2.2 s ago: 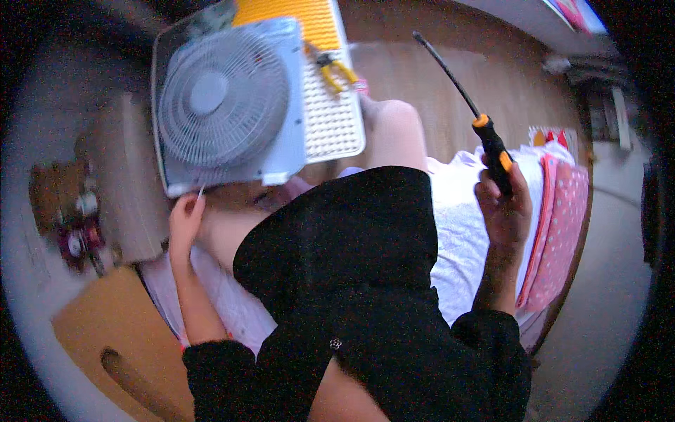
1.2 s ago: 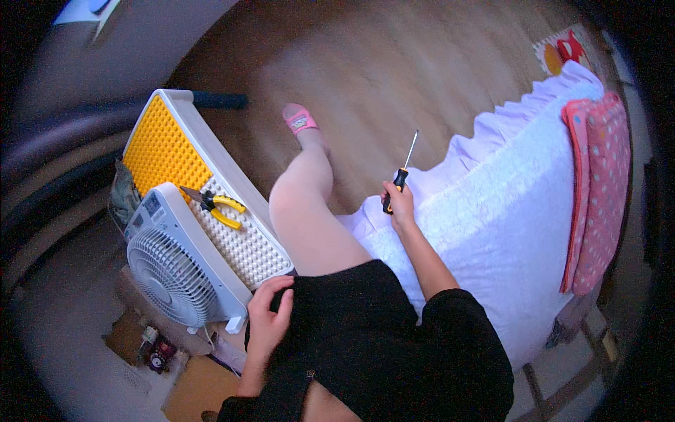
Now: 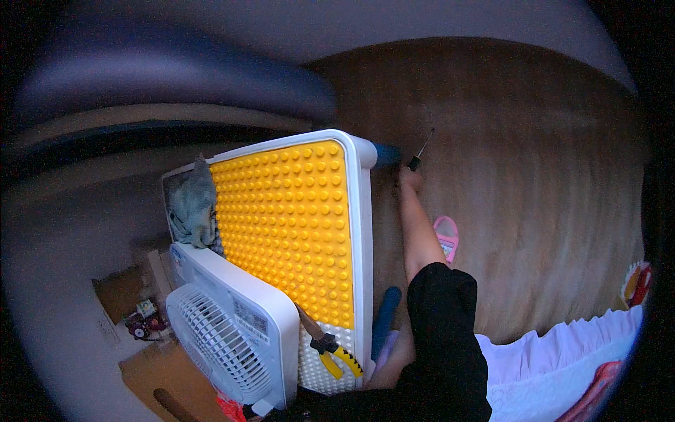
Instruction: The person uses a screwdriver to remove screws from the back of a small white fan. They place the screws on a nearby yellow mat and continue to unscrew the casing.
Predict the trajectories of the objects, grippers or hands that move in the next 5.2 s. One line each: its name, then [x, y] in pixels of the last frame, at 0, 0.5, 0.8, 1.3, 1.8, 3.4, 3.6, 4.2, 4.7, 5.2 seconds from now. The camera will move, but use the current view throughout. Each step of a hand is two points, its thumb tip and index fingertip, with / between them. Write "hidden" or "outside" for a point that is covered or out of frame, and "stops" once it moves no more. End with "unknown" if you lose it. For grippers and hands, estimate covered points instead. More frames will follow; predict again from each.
black and orange screwdriver: [417, 158] [410, 159] [420, 168] [462, 170] outside outside outside outside stops
small metal screw: hidden hidden hidden hidden hidden outside outside [217, 417] stops
left hand: [283, 381]/[288, 381] [280, 384]/[285, 383] [275, 386]/[280, 385] [253, 403]/[257, 403] outside outside outside [215, 414]/[215, 414] stops
right hand: [403, 165]/[411, 167] [405, 168]/[413, 172] [410, 177]/[419, 177] [448, 178]/[446, 181] outside outside outside outside outside outside

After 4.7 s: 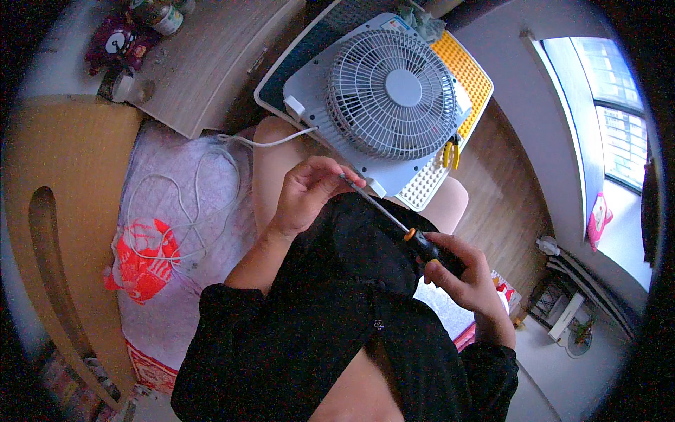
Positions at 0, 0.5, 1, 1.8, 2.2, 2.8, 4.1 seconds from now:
black and orange screwdriver: [411, 235] [411, 238] [397, 233] [359, 116] [342, 63] [343, 78] [351, 87]
small metal screw: [343, 177] [342, 179] [337, 171] [307, 98] hidden hidden hidden
left hand: [335, 176]/[340, 172] [335, 181]/[339, 175] [330, 171]/[335, 164] [313, 105]/[311, 96] [312, 97]/[307, 92] [305, 123]/[313, 114] [306, 117]/[311, 106]
right hand: [430, 263]/[424, 239] [430, 268]/[424, 243] [413, 276]/[415, 235] [374, 145]/[369, 98] [317, 82]/[336, 72] [327, 92]/[339, 89] [340, 99]/[348, 93]

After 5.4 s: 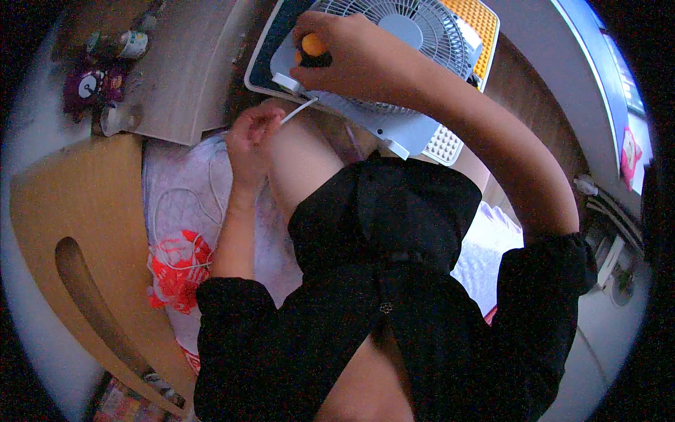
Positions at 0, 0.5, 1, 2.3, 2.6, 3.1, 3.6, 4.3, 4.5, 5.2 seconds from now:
black and orange screwdriver: [312, 53] [312, 61] [311, 53] [292, 65] [302, 71] [301, 69] [312, 73] [308, 75] [308, 77] [322, 78]
white power cord: [287, 117] [300, 136] [306, 132] [309, 130] [311, 125] [308, 120] [311, 121] [308, 125] stops
left hand: [274, 118]/[273, 111] [305, 106]/[308, 96] [313, 97]/[315, 93] [315, 100]/[315, 90] [316, 98]/[319, 95] [319, 98]/[310, 99] [324, 91]/[323, 84] [320, 94]/[320, 89] [319, 94]/[322, 90] [312, 94]/[319, 93]
right hand: [303, 73]/[309, 47] [308, 76]/[298, 54] [313, 62]/[297, 30] [313, 71]/[289, 43] [324, 69]/[310, 53] [318, 66]/[303, 41] [311, 67]/[303, 60] [322, 83]/[307, 49] [320, 79]/[301, 50] [304, 95]/[286, 75]

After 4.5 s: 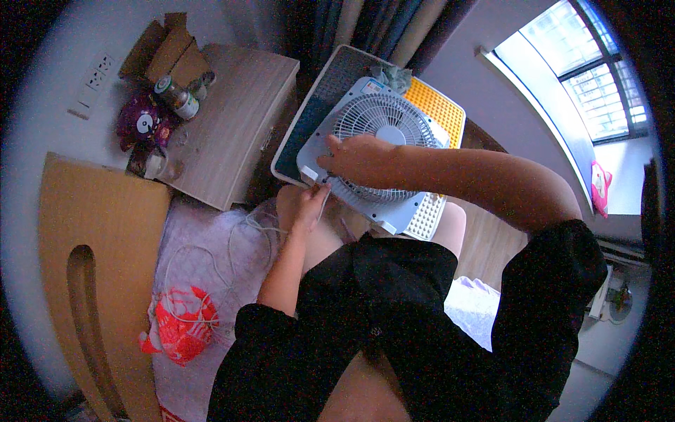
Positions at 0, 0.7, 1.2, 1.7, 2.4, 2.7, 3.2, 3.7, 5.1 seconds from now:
black and orange screwdriver: [331, 171] [338, 173] [342, 175] [329, 170] [332, 177] [339, 177] [345, 160] [414, 197] [404, 197]
white power cord: [321, 208] [331, 215] [341, 217] [332, 221] [321, 213] [319, 200] [310, 204] [255, 210] [255, 210]
left hand: [327, 186]/[328, 183] [321, 186]/[325, 186] [333, 187]/[327, 191] [328, 185]/[329, 184] [334, 187]/[325, 191] [331, 188]/[328, 195] [321, 191]/[317, 189] [201, 140]/[185, 133] [187, 132]/[187, 129]
right hand: [338, 174]/[328, 152] [325, 184]/[313, 168] [356, 189]/[346, 173] [327, 177]/[340, 172] [343, 186]/[331, 162] [349, 190]/[355, 178] [365, 169]/[369, 150] [442, 207]/[438, 198] [431, 211]/[426, 201]

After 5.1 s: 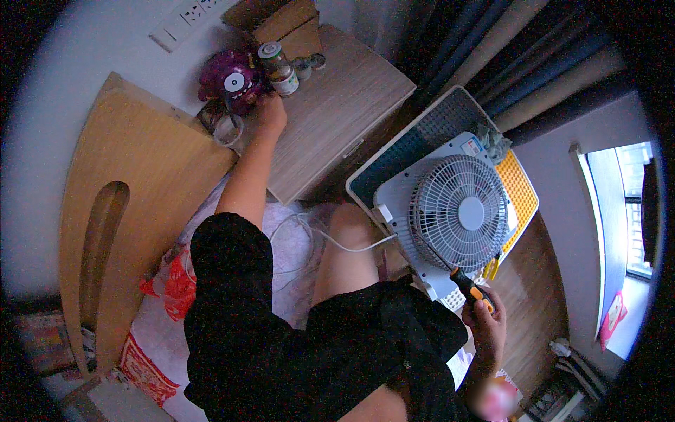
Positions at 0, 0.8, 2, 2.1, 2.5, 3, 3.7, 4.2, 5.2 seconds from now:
black and orange screwdriver: [459, 276] [459, 272] [391, 212] [388, 215] [368, 226] [385, 212] [443, 235] [449, 229] [464, 307]
left hand: [274, 104]/[274, 101] [275, 102]/[273, 98] [378, 219]/[389, 216] [379, 221]/[392, 218] [367, 214]/[375, 221] [349, 204]/[352, 217] [277, 115]/[270, 109] [279, 110]/[273, 98] [429, 331]/[433, 324]
right hand: [476, 301]/[475, 289] [480, 294]/[473, 286] [386, 232]/[400, 227] [386, 235]/[400, 229] [375, 247]/[383, 228] [357, 238]/[365, 230] [413, 258]/[420, 255] [418, 255]/[424, 249] [435, 330]/[444, 317]

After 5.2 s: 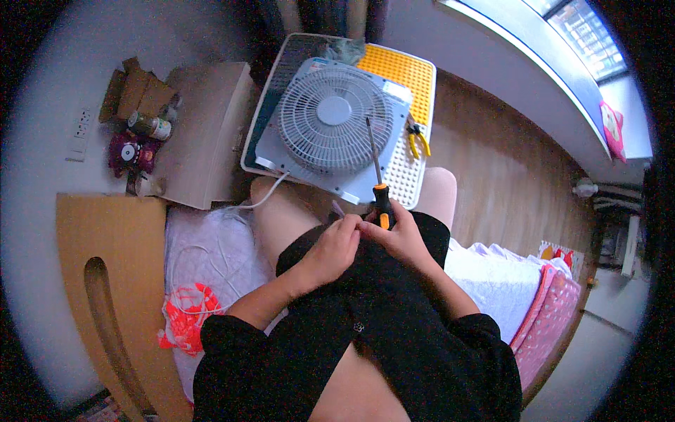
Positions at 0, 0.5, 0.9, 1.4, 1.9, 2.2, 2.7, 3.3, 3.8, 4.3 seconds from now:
black and orange screwdriver: [381, 189] [421, 214] [412, 208] [431, 223] [434, 228] [432, 226] [423, 199] [269, 75] [247, 74] [250, 80]
small metal screw: hidden [387, 251] [383, 239] [360, 200] [365, 192] [365, 192] [353, 185] [266, 123] [276, 126] hidden
left hand: [358, 231]/[358, 223] [370, 241]/[379, 249] [380, 245]/[380, 237] [355, 205]/[355, 198] [357, 194]/[358, 186] [358, 194]/[358, 186] [345, 190]/[344, 181] [263, 130]/[260, 124] [272, 129]/[271, 125] [273, 132]/[272, 127]
right hand: [363, 226]/[371, 211] [397, 246]/[401, 238] [386, 238]/[392, 231] [445, 254]/[442, 223] [453, 255]/[447, 226] [453, 251]/[448, 223] [457, 231]/[454, 202] [272, 90]/[264, 69] [238, 86]/[246, 78] [242, 94]/[249, 81]

